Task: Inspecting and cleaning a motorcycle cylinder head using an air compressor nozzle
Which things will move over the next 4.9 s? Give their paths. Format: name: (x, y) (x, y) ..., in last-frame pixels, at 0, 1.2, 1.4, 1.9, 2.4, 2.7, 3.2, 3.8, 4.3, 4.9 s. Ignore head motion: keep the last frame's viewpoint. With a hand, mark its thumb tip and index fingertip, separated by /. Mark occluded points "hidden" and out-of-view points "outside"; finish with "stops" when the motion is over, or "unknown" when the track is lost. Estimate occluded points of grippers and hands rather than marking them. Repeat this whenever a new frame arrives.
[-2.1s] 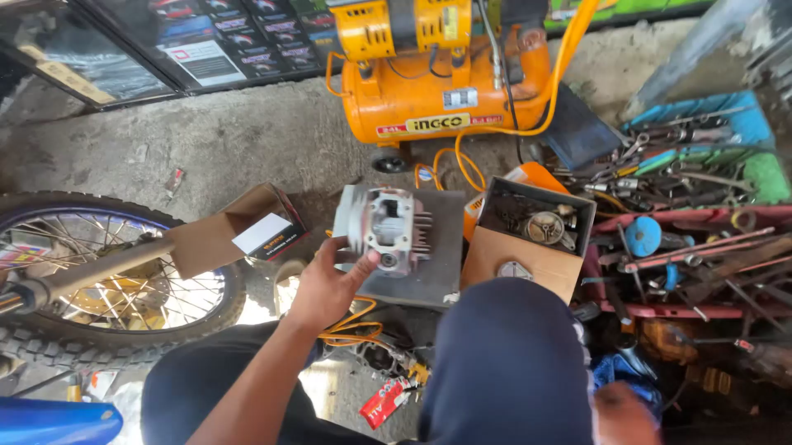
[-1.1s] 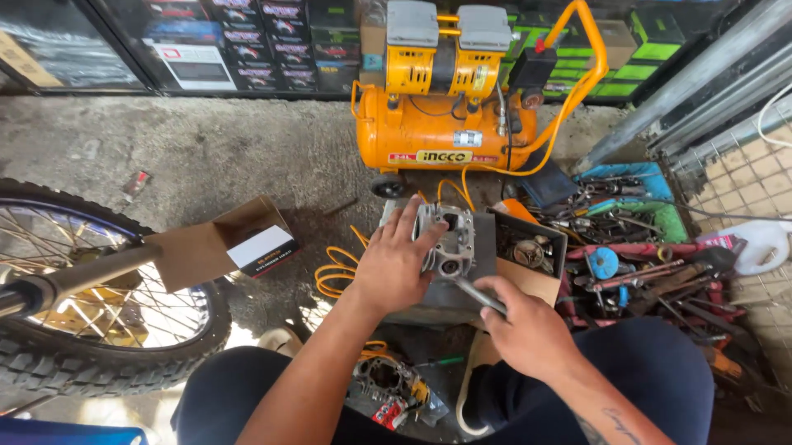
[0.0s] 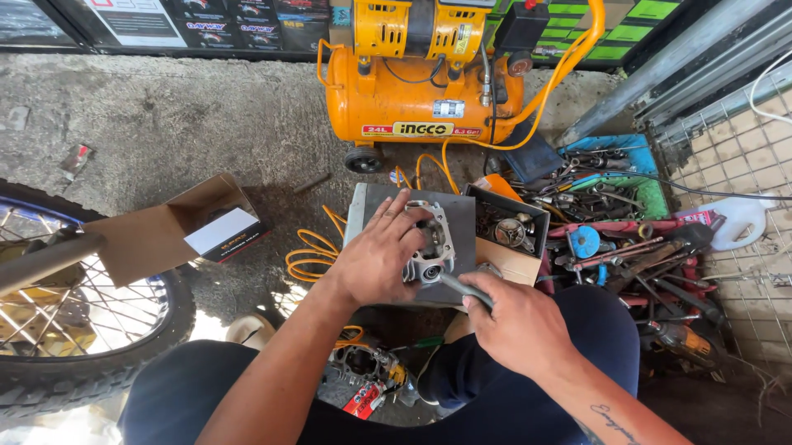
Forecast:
gray cylindrical metal tool: (468, 290) (449, 282) (444, 282) (439, 276) (439, 273) (438, 271) (435, 275) (431, 273) (453, 287) (469, 290)
left hand: (413, 281)/(421, 241) (429, 294)/(404, 196) (429, 291)/(403, 202) (425, 289)/(396, 200) (420, 281)/(395, 199) (416, 280)/(396, 199) (408, 279)/(395, 199) (410, 280)/(393, 201) (417, 287)/(400, 204) (421, 287)/(400, 199)
right hand: (475, 303)/(466, 285) (453, 295)/(454, 283) (447, 292)/(452, 285) (440, 288)/(450, 278) (443, 286)/(451, 264) (443, 283)/(453, 268) (441, 289)/(452, 279) (436, 285)/(447, 275) (458, 300)/(467, 283) (470, 303)/(473, 286)

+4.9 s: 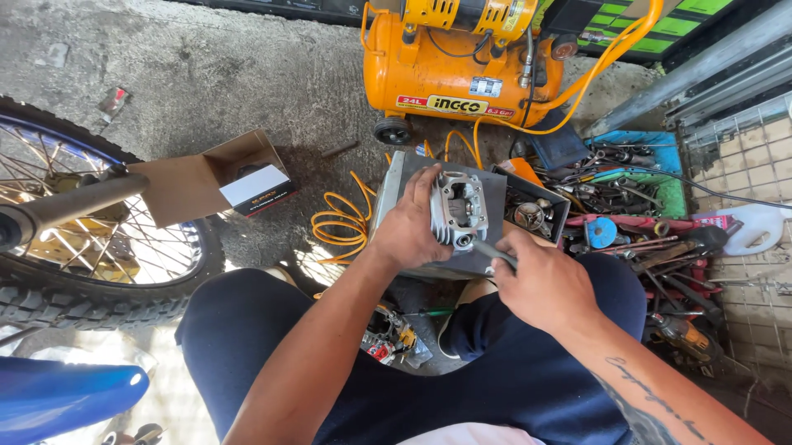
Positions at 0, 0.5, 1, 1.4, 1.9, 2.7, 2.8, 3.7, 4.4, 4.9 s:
gray cylindrical metal tool: (496, 255) (518, 265) (535, 280) (544, 287) (508, 328) (509, 313) (506, 310) (494, 282) (503, 250) (462, 249)
left hand: (450, 249)/(439, 164) (470, 243)/(465, 235) (461, 244)/(455, 233) (456, 244)/(453, 224) (472, 303)/(481, 309) (478, 302)/(486, 315) (478, 298)/(485, 309) (465, 266)/(470, 277) (441, 222)/(437, 222) (412, 222)/(407, 218)
right hand: (497, 265)/(500, 251) (528, 266)/(519, 254) (547, 282)/(531, 264) (558, 285)/(525, 270) (503, 334)/(493, 314) (497, 322)/(498, 310) (494, 316)/(498, 306) (484, 278)/(482, 270) (489, 251)/(495, 252) (465, 245)/(472, 237)

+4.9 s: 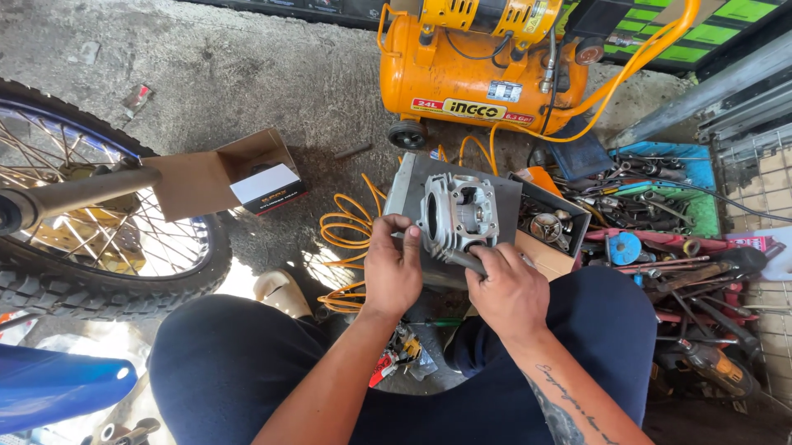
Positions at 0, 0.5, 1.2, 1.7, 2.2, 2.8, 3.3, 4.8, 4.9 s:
gray cylindrical metal tool: (464, 260) (462, 254) (477, 264) (478, 270) (464, 260) stops
left hand: (413, 229)/(409, 225) (439, 234)/(437, 234) (386, 199)/(392, 209) (405, 213)/(402, 207) (409, 216)/(406, 209) (417, 220)/(413, 214) (419, 224)/(416, 219) (423, 231)/(420, 224) (423, 232)/(420, 226)
right hand: (467, 255)/(474, 247) (473, 260)/(478, 250) (484, 267)/(482, 248) (484, 268)/(478, 258) (472, 260)/(475, 249) (475, 255)/(475, 246) (473, 257)/(474, 245) (462, 265)/(468, 246) (464, 267)/(467, 246)

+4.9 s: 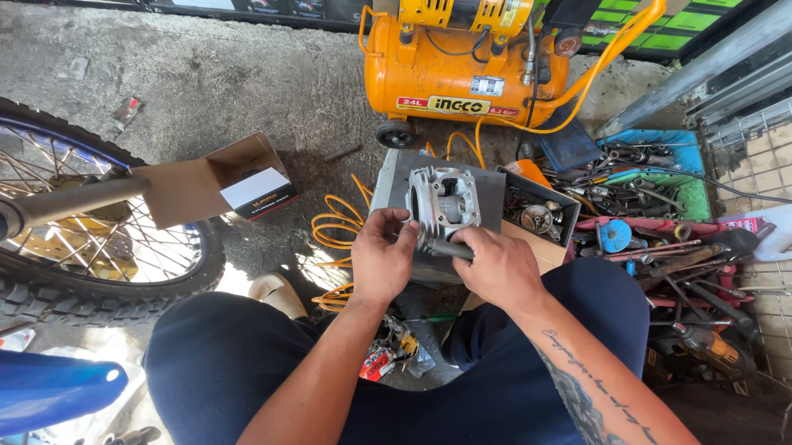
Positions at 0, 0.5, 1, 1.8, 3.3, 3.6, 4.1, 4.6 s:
gray cylindrical metal tool: (450, 248) (452, 243) (456, 241) (451, 245) (459, 282) (451, 276) (454, 246) (447, 250)
left hand: (411, 226)/(408, 221) (414, 227)/(410, 222) (414, 227)/(410, 221) (415, 231)/(412, 225) (442, 270)/(451, 277) (436, 265)/(448, 273) (431, 261)/(443, 259) (429, 259)/(441, 258)
right hand: (454, 260)/(456, 239) (455, 253)/(458, 238) (455, 251)/(460, 235) (457, 255)/(461, 239) (455, 280)/(452, 271) (447, 274)/(453, 263) (456, 243)/(465, 234) (458, 249)/(459, 235)

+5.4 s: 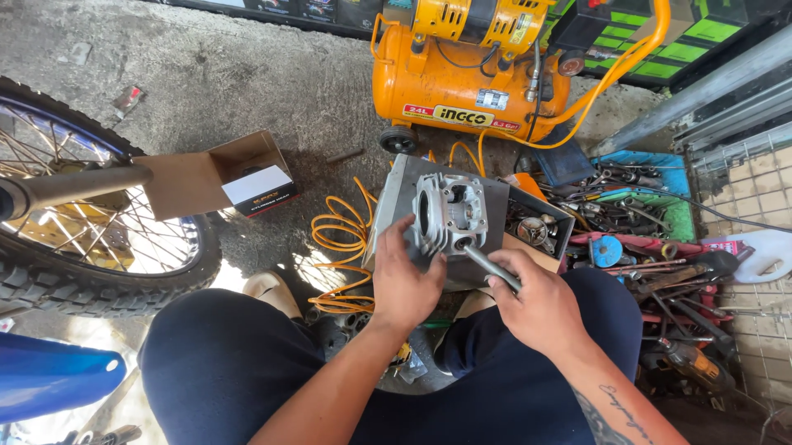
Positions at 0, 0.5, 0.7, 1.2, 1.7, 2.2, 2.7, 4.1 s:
gray cylindrical metal tool: (493, 268) (482, 254) (480, 251) (488, 254) (481, 254) (484, 249) (483, 302) (488, 257)
left hand: (439, 258)/(412, 215) (451, 254)/(428, 221) (452, 255)/(431, 222) (454, 258)/(430, 228) (456, 258)/(431, 228) (459, 255)/(431, 228) (460, 260)/(435, 208) (465, 262)/(444, 226)
right hand: (493, 286)/(491, 260) (483, 264)/(480, 248) (485, 263)/(483, 253) (494, 266)/(492, 253) (489, 264)/(488, 253) (491, 261)/(488, 247) (500, 315)/(486, 264) (493, 268)/(493, 253)

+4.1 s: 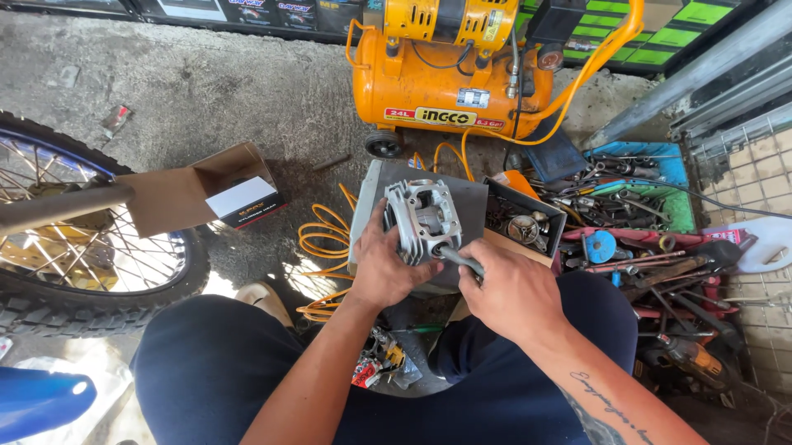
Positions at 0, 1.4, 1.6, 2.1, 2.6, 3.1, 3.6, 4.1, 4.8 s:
silver motorcycle cylinder head: (422, 220) (424, 218) (426, 210) (419, 206) (418, 196) (422, 199) (420, 195) (424, 213) (431, 223)
gray cylindrical metal tool: (462, 261) (446, 268) (449, 272) (461, 281) (490, 386) (490, 401) (481, 318) (466, 265) (481, 261)
left hand: (442, 267)/(421, 231) (394, 271)/(444, 176) (405, 256)/(438, 169) (419, 255)/(426, 171) (413, 214)/(433, 177) (424, 213)/(437, 184) (417, 215)/(433, 171) (421, 263)/(430, 176) (423, 277)/(435, 182)
right hand: (467, 272)/(467, 257) (458, 294)/(455, 269) (465, 295)/(455, 267) (466, 293)/(466, 283) (493, 395)/(497, 392) (492, 391)/(492, 399) (473, 318)/(482, 310) (463, 274)/(468, 259) (486, 279)/(487, 259)

